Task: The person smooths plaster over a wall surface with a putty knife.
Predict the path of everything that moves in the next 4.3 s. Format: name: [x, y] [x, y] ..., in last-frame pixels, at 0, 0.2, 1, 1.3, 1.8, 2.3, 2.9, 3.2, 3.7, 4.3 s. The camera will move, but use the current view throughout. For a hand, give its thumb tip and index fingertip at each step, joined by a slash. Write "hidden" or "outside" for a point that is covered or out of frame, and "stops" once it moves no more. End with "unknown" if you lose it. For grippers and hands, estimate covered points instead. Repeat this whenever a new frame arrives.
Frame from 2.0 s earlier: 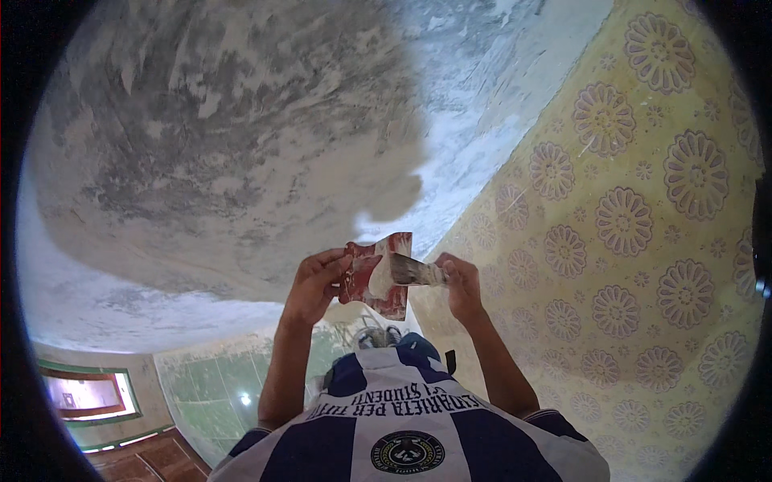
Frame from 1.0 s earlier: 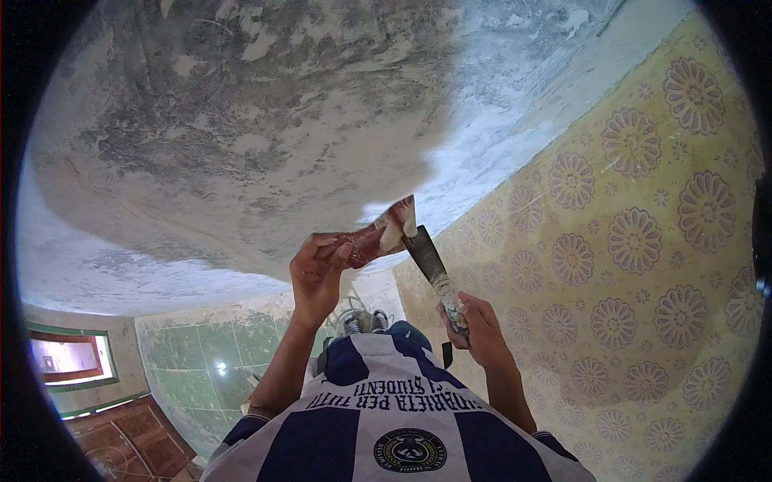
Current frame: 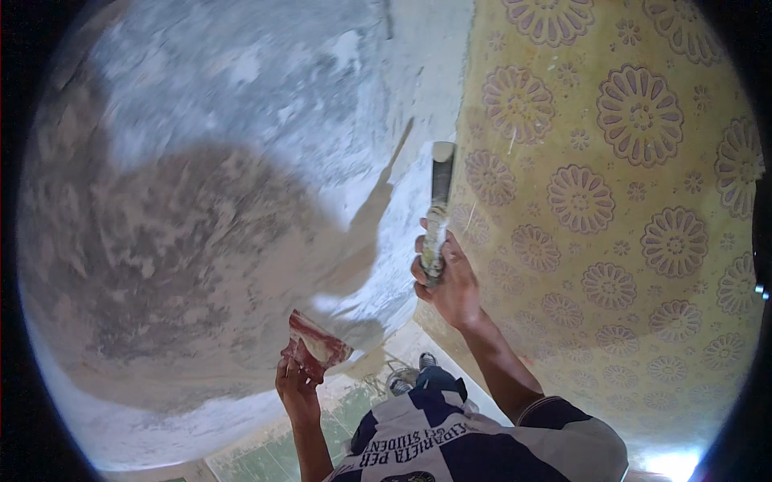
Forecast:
narrow metal putty knife: [438, 211] [421, 186] [421, 167] [408, 185] [412, 180] [427, 152] [419, 178] [416, 189] [411, 212] [411, 274]
wide red plastic scraper: [314, 346] [315, 340] [323, 330] [326, 331] [324, 333] [328, 332] [328, 333] [326, 333] [326, 334] [343, 344]
left hand: [290, 361]/[291, 354] [290, 358]/[292, 347] [296, 345]/[299, 338] [300, 345]/[301, 336] [297, 347]/[301, 337] [301, 348]/[304, 343] [301, 348]/[304, 335] [301, 350]/[303, 339] [299, 351]/[302, 345] [311, 348]/[316, 337]
right hand: [449, 243]/[422, 225] [422, 227]/[423, 201] [418, 206]/[427, 184] [408, 218]/[418, 195] [413, 214]/[424, 191] [429, 188]/[435, 167] [422, 210]/[428, 190] [417, 222]/[426, 200] [409, 237]/[417, 216] [423, 286]/[403, 286]

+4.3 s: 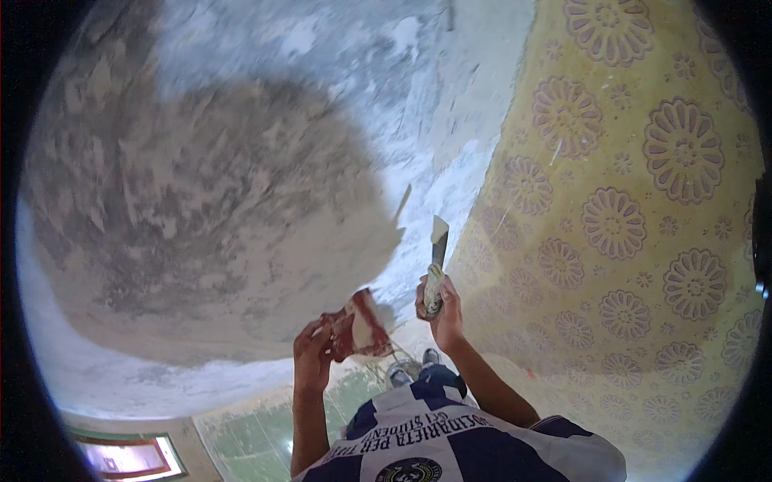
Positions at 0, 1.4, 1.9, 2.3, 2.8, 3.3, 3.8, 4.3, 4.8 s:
narrow metal putty knife: [435, 269] [418, 334] [415, 327] [476, 217] [465, 132] [468, 136] [460, 145] [448, 182] [435, 198]
wide red plastic scraper: [356, 328] [354, 319] [360, 327] [341, 327] [337, 317] [331, 320] [338, 313] [344, 317] [344, 319]
left hand: [323, 327]/[329, 317] [333, 334]/[330, 327] [335, 337]/[333, 328] [316, 342]/[316, 338] [313, 335]/[311, 329] [309, 339]/[307, 333] [316, 332]/[315, 327] [320, 334]/[320, 330] [322, 337]/[321, 333]
right hand: [445, 282]/[425, 279] [443, 341]/[437, 361] [443, 333]/[421, 343] [481, 257]/[466, 232] [463, 182]/[483, 145] [453, 183]/[479, 149] [446, 195]/[471, 160] [437, 223]/[457, 191] [430, 234]/[446, 204]

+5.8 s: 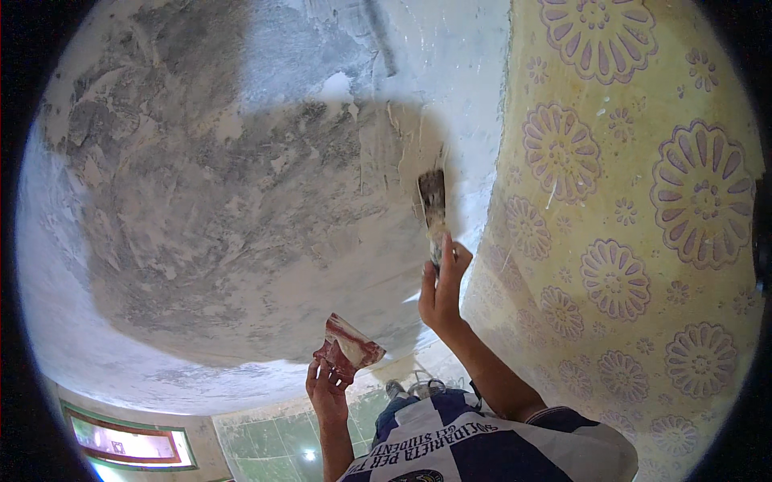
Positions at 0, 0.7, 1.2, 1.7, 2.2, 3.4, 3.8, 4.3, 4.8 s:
narrow metal putty knife: [435, 222] [425, 330] [430, 346] [421, 338] [464, 220] [448, 239] [440, 248] [447, 234] [438, 228]
wide red plastic scraper: [346, 348] [360, 341] [347, 328] [373, 343] [358, 346] [352, 341] stops
left hand: [322, 362]/[324, 358] [328, 337]/[337, 325] [321, 345]/[317, 335] [353, 352]/[347, 343] [333, 360]/[330, 350] [326, 354]/[324, 347] stops
right hand: [430, 266]/[449, 235] [437, 326]/[440, 324] [457, 351]/[443, 366] [452, 340]/[433, 355] [462, 265]/[474, 229] [438, 271]/[457, 242] [437, 276]/[455, 248] [443, 268]/[461, 239] [435, 265]/[453, 236]

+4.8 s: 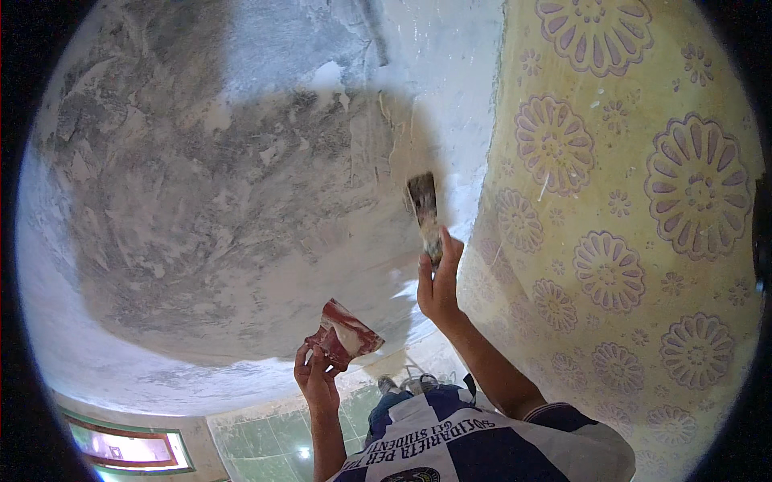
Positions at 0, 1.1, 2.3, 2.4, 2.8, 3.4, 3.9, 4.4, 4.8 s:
narrow metal putty knife: [427, 222] [440, 235] [419, 311] [391, 336] [386, 355] [332, 357] [357, 381] [359, 379] [336, 364]
wide red plastic scraper: [343, 335] [337, 338] [329, 347] [330, 352] [303, 362] [298, 379] [280, 362] [304, 366] [310, 370]
left hand: [314, 351]/[314, 343] [312, 354]/[310, 346] [294, 351]/[296, 343] [299, 351]/[304, 343] [277, 361]/[286, 353] [269, 371]/[282, 361] [264, 375]/[264, 368] [289, 377]/[285, 371] [294, 380]/[292, 372]
right hand: [424, 259]/[443, 229] [439, 266]/[451, 241] [427, 327]/[428, 307] [414, 341]/[407, 336] [402, 350]/[410, 350] [344, 367]/[348, 352] [376, 379]/[371, 399] [378, 378]/[371, 398] [355, 367]/[339, 387]

